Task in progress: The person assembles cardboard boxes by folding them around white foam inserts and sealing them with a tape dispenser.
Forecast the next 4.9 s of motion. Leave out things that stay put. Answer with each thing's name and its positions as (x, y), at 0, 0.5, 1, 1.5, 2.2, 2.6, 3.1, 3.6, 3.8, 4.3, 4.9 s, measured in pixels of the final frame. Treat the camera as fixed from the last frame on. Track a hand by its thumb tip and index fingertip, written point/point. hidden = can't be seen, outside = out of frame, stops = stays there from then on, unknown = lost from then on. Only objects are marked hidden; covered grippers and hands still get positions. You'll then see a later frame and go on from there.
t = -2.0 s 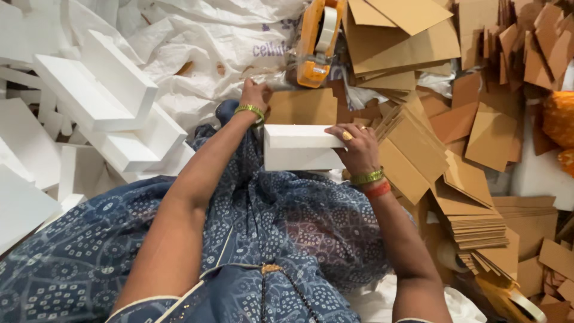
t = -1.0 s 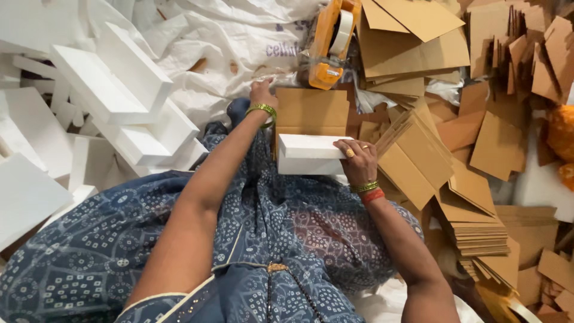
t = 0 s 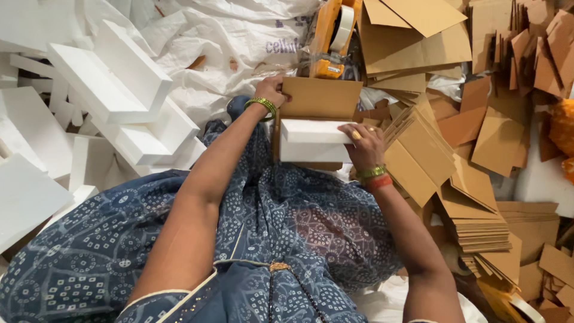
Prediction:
white L-shaped foam insert: (316, 141) (311, 129) (312, 130) (310, 139) (315, 131) (308, 131) (314, 131) (312, 129) (311, 128) (310, 127) (274, 133)
creased brown cardboard sheet: (417, 161) (417, 161) (417, 161) (417, 161) (417, 161) (417, 161) (417, 161) (417, 161) (422, 156) (423, 153) (327, 133)
creased brown cardboard sheet: hidden hidden hidden (318, 105) (317, 93) stops
left hand: (290, 97)/(293, 85) (279, 101)/(290, 96) (297, 130)/(307, 104) (295, 103)/(299, 94) (286, 123)/(300, 110) (286, 119)/(301, 105) (287, 116)/(297, 104) (284, 114)/(292, 104) (285, 114)/(293, 104) (282, 113)/(291, 103) (292, 113)/(296, 103)
right hand: (345, 140)/(341, 129) (336, 121)/(340, 97) (335, 120)/(338, 101) (338, 125)/(339, 115) (356, 123)/(373, 96) (330, 130)/(340, 128) (375, 140)/(375, 126) (377, 187)/(401, 138) (378, 186)/(392, 139) (407, 167)/(408, 145) (299, 157)/(293, 140)

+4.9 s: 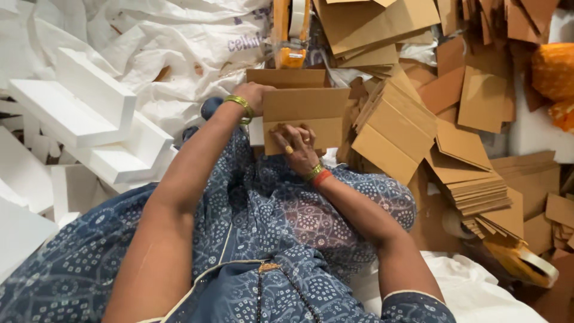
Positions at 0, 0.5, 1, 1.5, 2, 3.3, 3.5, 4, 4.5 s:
white L-shaped foam insert: (257, 128) (296, 108) (293, 103) (293, 104) (295, 102) (294, 98) (295, 99) (294, 105) (296, 104)
creased brown cardboard sheet: (305, 118) (307, 128) (290, 126) (286, 127) (284, 128) (284, 125) (285, 125) (291, 129) (292, 126)
left hand: (270, 105)/(273, 94) (277, 121)/(285, 103) (264, 111)/(279, 98) (267, 114)/(279, 101) (275, 114)/(279, 102) (282, 104)/(289, 99) stops
right hand: (284, 148)/(274, 132) (275, 142)/(265, 131) (319, 119)/(335, 104) (326, 121)/(328, 118) (312, 115)/(313, 96) (313, 117)/(312, 119) (309, 114)/(307, 114) (322, 78)/(324, 77) (304, 66)/(303, 70)

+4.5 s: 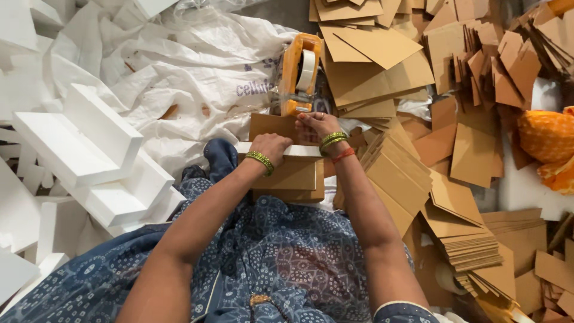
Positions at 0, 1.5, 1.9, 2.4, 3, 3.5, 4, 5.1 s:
white L-shaped foam insert: (294, 151) (272, 151) (306, 149) (317, 147) (316, 147) (307, 152) (308, 151) (291, 140)
creased brown cardboard sheet: (289, 172) (272, 174) (299, 173) (293, 173) (294, 169) (303, 175) (300, 174) (294, 170)
left hand: (281, 154)/(286, 149) (250, 158)/(252, 144) (285, 153)/(286, 140) (290, 149)/(294, 136) (286, 152)/(289, 136) (289, 162)/(287, 146) (282, 155)/(284, 138) (283, 154)/(283, 142)
right hand: (304, 116)/(302, 119) (304, 163)/(303, 145) (296, 96)/(301, 103) (303, 156)/(300, 159) (297, 165)/(297, 163) (297, 114)/(296, 119) (300, 141)/(297, 138) (313, 169)/(314, 178)

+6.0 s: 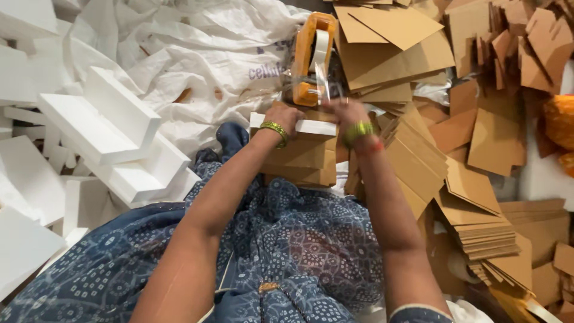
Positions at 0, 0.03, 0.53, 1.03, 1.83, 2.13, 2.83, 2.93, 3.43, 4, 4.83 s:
white L-shaped foam insert: (303, 127) (303, 126) (303, 125) (298, 131) (306, 129) (303, 131) (305, 135) (323, 140) (323, 122) (337, 130) (325, 133)
creased brown cardboard sheet: (296, 151) (296, 150) (294, 151) (292, 155) (301, 152) (296, 154) (299, 160) (312, 161) (317, 151) (337, 154) (318, 157)
left hand: (293, 132)/(301, 121) (293, 133)/(301, 121) (291, 131)/(300, 122) (287, 135)/(297, 126) (294, 127)/(297, 121) (293, 136)/(296, 121) (282, 142)/(282, 124) (297, 141)/(298, 123) (312, 131)/(312, 113) (309, 133)/(310, 116) (308, 142)/(304, 126)
right hand: (328, 106)/(326, 109) (331, 114)/(327, 113) (317, 141)/(320, 138) (329, 110)/(329, 108) (315, 121)/(314, 119) (319, 119)/(321, 111) (323, 109)/(324, 107) (330, 90)/(330, 91) (332, 111)/(327, 117) (311, 137)/(311, 141) (317, 98)/(317, 104)

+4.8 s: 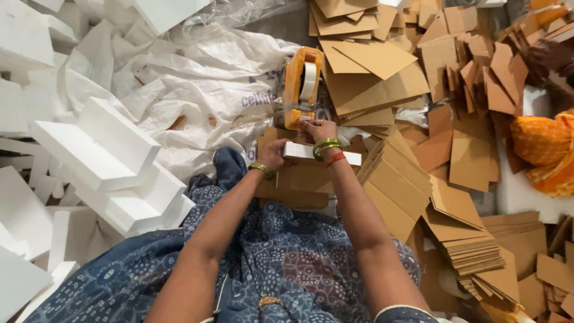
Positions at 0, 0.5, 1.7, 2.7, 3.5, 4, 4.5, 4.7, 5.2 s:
white L-shaped foam insert: (96, 143) (96, 143) (96, 143) (249, 181) (386, 137) (290, 164) (286, 155) stops
creased brown cardboard sheet: (293, 164) (293, 164) (293, 164) (293, 164) (293, 164) (294, 134) (296, 130) stops
left hand: (296, 162)/(291, 147) (294, 155)/(292, 134) (223, 130)/(229, 121) (212, 183)/(235, 182) (267, 128)/(271, 120) (264, 126)/(271, 119) (281, 152)/(281, 130) (278, 152)/(282, 133) (266, 130)/(271, 131)
right hand: (302, 120)/(302, 126) (296, 139)/(292, 131) outside (344, 169)/(359, 140) (396, 163)/(414, 153) (308, 161)/(305, 145) (306, 152)/(309, 135) stops

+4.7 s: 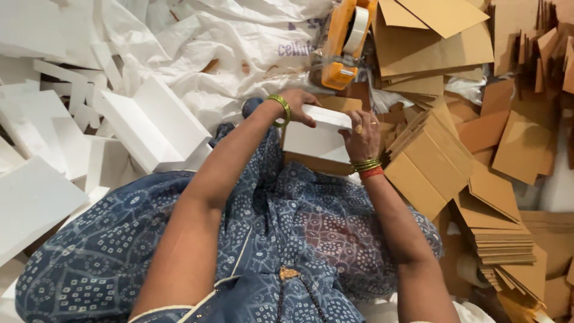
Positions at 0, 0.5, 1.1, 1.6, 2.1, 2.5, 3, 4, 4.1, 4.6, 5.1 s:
white L-shaped foam insert: (317, 133) (320, 132) (319, 128) (317, 135) (327, 136) (322, 133) (307, 140) (336, 116) (333, 119) (324, 120) (328, 118)
creased brown cardboard sheet: (429, 170) (429, 170) (429, 170) (429, 170) (429, 170) (432, 169) (360, 139) (332, 144) (323, 146) (316, 143) (316, 142)
left hand: (312, 127)/(318, 107) (301, 101)/(305, 104) (301, 104)/(304, 105) (308, 130)/(308, 106) (317, 126)/(324, 107) (313, 123)/(320, 104) (308, 126)/(312, 109) (314, 122)/(318, 113) (315, 126)/(317, 113) (314, 132)/(316, 112) (312, 128)/(317, 109)
right hand: (339, 132)/(347, 112) (337, 131)/(347, 111) (337, 128)/(346, 108) (338, 133)/(346, 116) (384, 181)/(407, 138) (398, 172)/(399, 156) (368, 155)/(363, 144) (312, 157)/(306, 146) (335, 152)/(336, 147) (340, 141)/(351, 130) (352, 132)/(358, 122)

